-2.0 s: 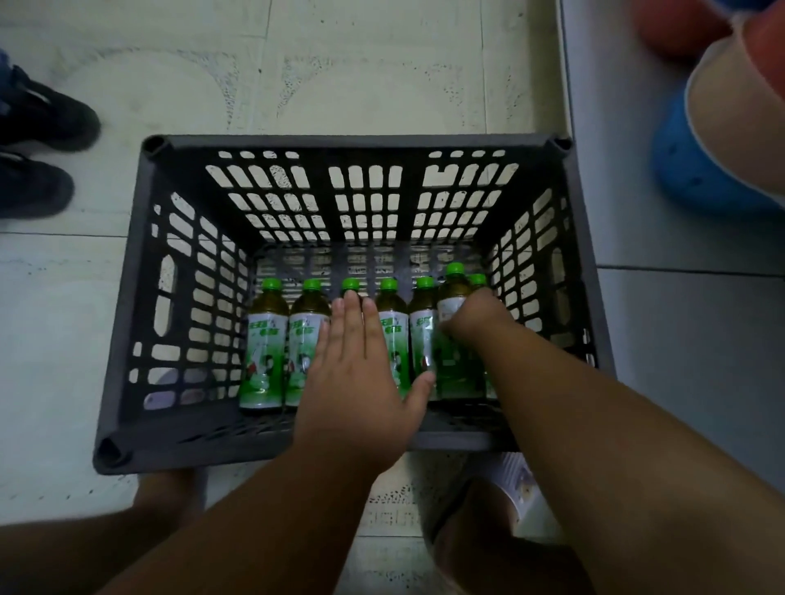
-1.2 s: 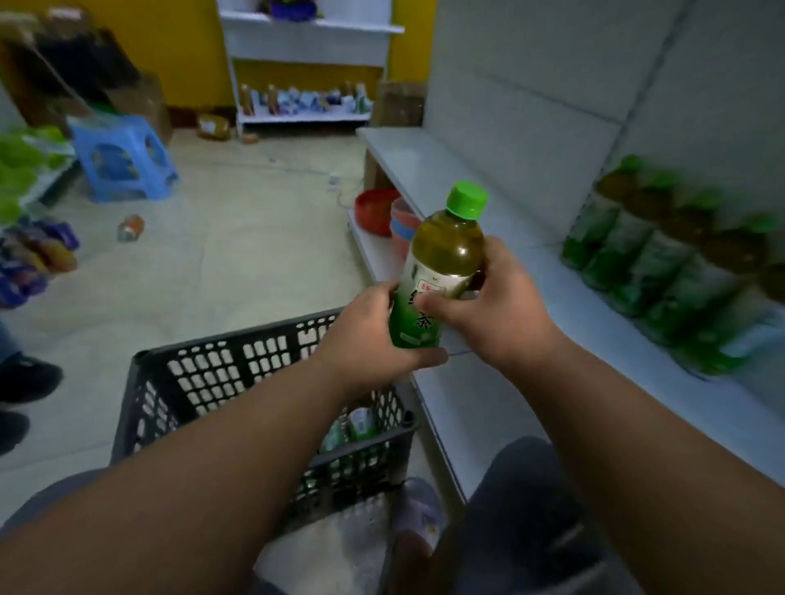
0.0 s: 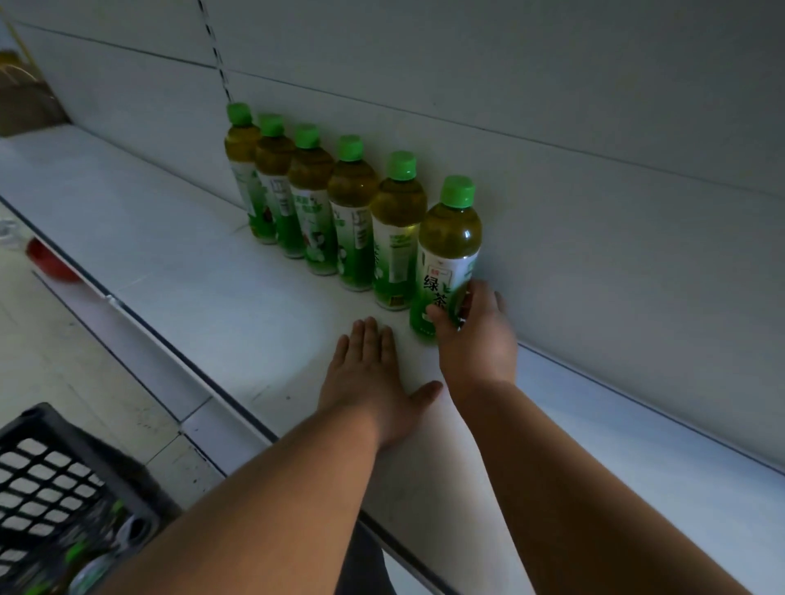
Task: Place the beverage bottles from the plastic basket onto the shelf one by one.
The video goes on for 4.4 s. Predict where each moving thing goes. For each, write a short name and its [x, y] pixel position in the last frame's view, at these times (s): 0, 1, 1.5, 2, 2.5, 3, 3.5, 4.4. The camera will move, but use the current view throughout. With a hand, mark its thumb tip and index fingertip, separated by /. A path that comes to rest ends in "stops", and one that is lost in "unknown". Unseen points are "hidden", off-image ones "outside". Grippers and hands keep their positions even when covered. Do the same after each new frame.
green tea bottle: [88, 594] [88, 594] [88, 594] [88, 594] outside outside outside [210, 219]
left hand: [434, 375]/[382, 317] outside outside outside outside outside outside [246, 298]/[193, 262]
right hand: [430, 307]/[455, 292] outside outside outside/[45, 552] outside/[90, 547] outside outside [189, 238]/[233, 196]

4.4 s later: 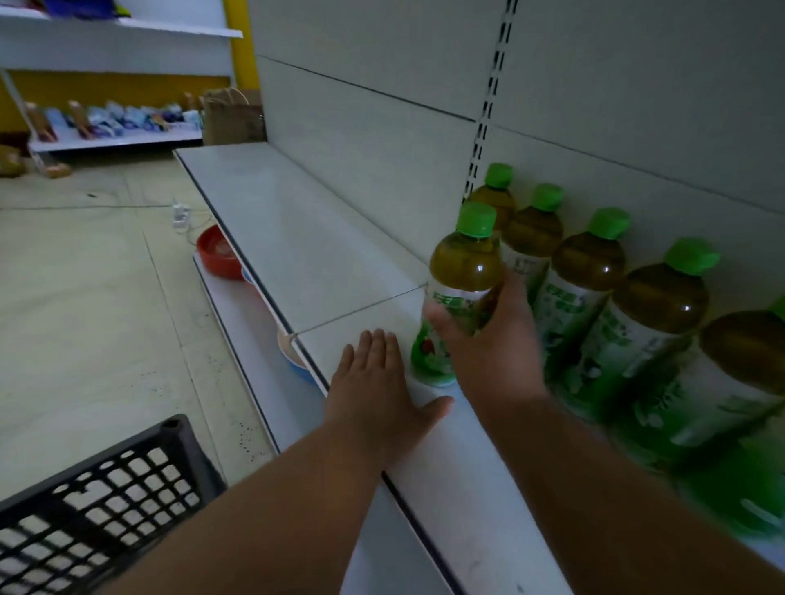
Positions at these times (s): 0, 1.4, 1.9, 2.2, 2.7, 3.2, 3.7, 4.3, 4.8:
green tea bottle: [456, 297] [442, 253] stops
green tea bottle: outside outside outside outside outside outside [488, 347] [502, 306] [490, 282]
left hand: [446, 390]/[387, 323] [160, 494]/[125, 436] outside outside outside outside [473, 437]/[400, 334] [471, 418]/[402, 345] [469, 416]/[403, 345]
right hand: [423, 312]/[476, 270] [203, 434]/[229, 373] outside outside outside outside [466, 358]/[525, 300] [472, 363]/[508, 339] [469, 331]/[507, 308]

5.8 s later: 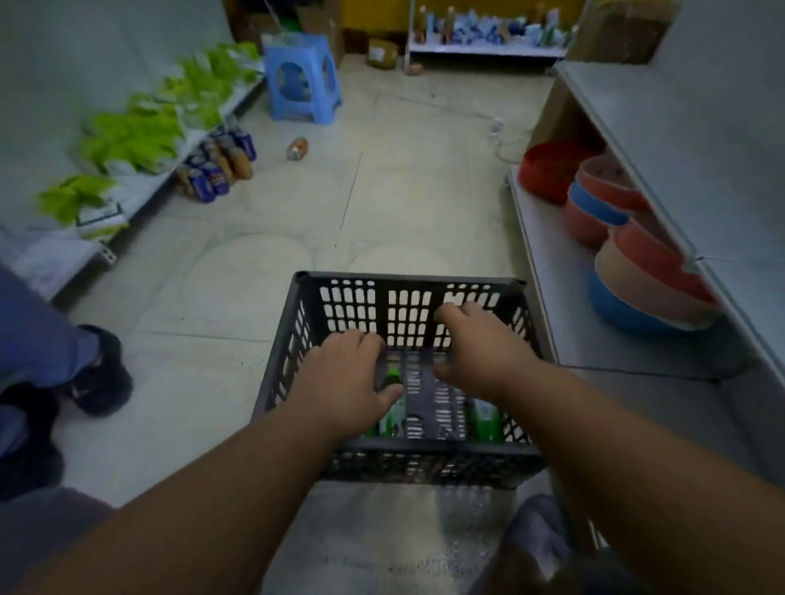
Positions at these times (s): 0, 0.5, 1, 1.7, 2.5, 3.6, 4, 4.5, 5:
green tea bottle: [486, 415] [482, 415] [480, 427] [454, 350] outside outside outside stops
left hand: [409, 380]/[383, 344] [434, 399]/[407, 372] [434, 404]/[409, 378] [450, 398]/[398, 353] outside outside [772, 401]/[754, 321] [392, 366]/[367, 333] [376, 376]/[331, 343]
right hand: [432, 368]/[434, 310] [463, 399]/[474, 369] [469, 402]/[483, 395] [448, 364]/[462, 335] outside outside outside [411, 377]/[415, 313] [376, 394]/[404, 378]

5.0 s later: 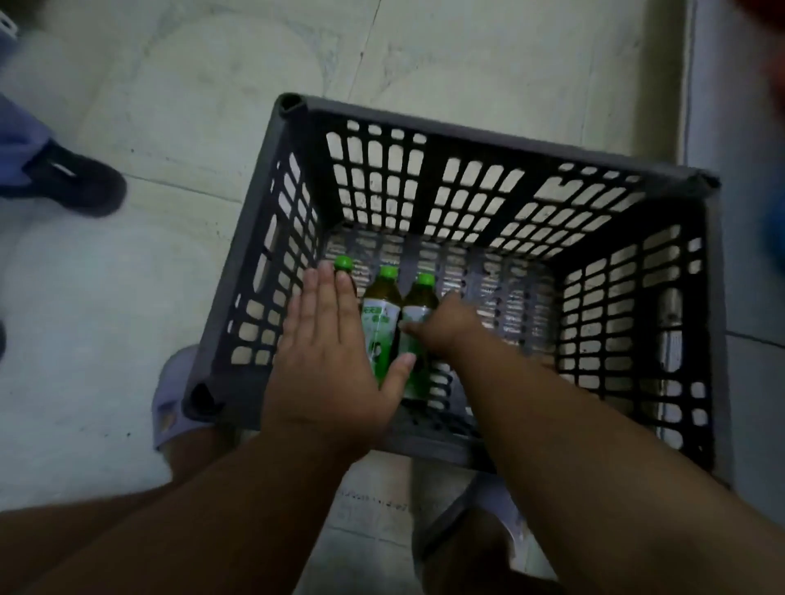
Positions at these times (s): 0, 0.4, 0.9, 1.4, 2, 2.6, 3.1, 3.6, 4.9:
green tea bottle: [417, 334] [423, 322] outside hidden hidden hidden hidden hidden hidden
left hand: [407, 346]/[332, 263] [406, 348]/[343, 271] outside/[677, 314] unknown

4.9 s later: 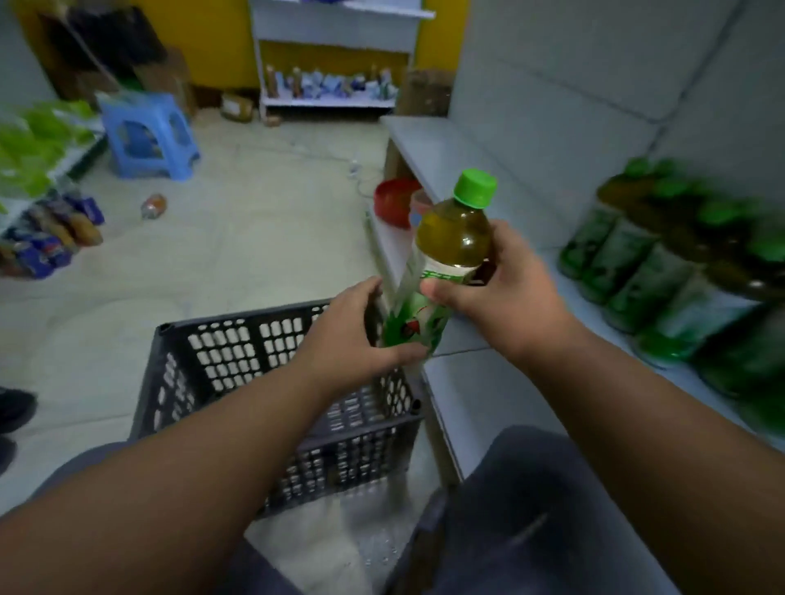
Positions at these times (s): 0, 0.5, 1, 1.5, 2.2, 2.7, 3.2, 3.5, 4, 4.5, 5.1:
green tea bottle: [439, 267] [777, 353] [766, 358] [753, 343] stops
green tea bottle: [216, 432] [216, 432] [216, 432] [216, 432] [216, 432] [250, 450] [250, 431] [209, 353] [495, 247] outside outside
left hand: [430, 355]/[379, 277] [701, 425]/[657, 348] [700, 438]/[645, 355] [678, 424]/[635, 346] [200, 401]/[169, 370] [200, 410]/[139, 381] [206, 417]/[145, 384] [224, 395]/[176, 361] [475, 338]/[415, 260] outside/[705, 392] [750, 487]/[682, 397]
right hand: [417, 289]/[449, 242] [731, 350]/outside [713, 396]/[757, 401] [703, 386]/[750, 390] [220, 389]/[232, 351] [209, 430]/[248, 409] [233, 419]/[253, 397] [193, 356]/[211, 313] [457, 246]/[533, 170] outside [766, 419]/outside

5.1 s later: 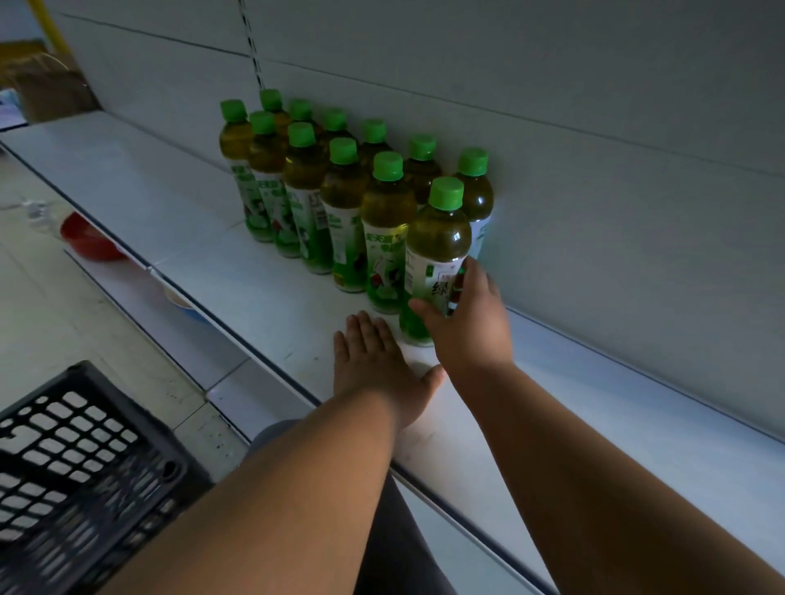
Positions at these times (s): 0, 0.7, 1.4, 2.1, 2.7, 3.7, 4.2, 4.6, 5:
left hand: [436, 359]/[375, 311] [391, 344]/[341, 293] [257, 250]/[228, 218] [276, 240]/[241, 201] [281, 247]/[237, 223] [324, 278]/[274, 244] [325, 281]/[275, 245] [349, 285]/[289, 249] [350, 286]/[290, 251]
right hand: [412, 302]/[452, 264] [393, 293]/[459, 263] [189, 156]/[201, 133] [222, 116]/[224, 95] [244, 132]/[254, 122] [277, 145]/[291, 131] [283, 144]/[297, 113] [328, 171]/[332, 148] [326, 166]/[334, 130]

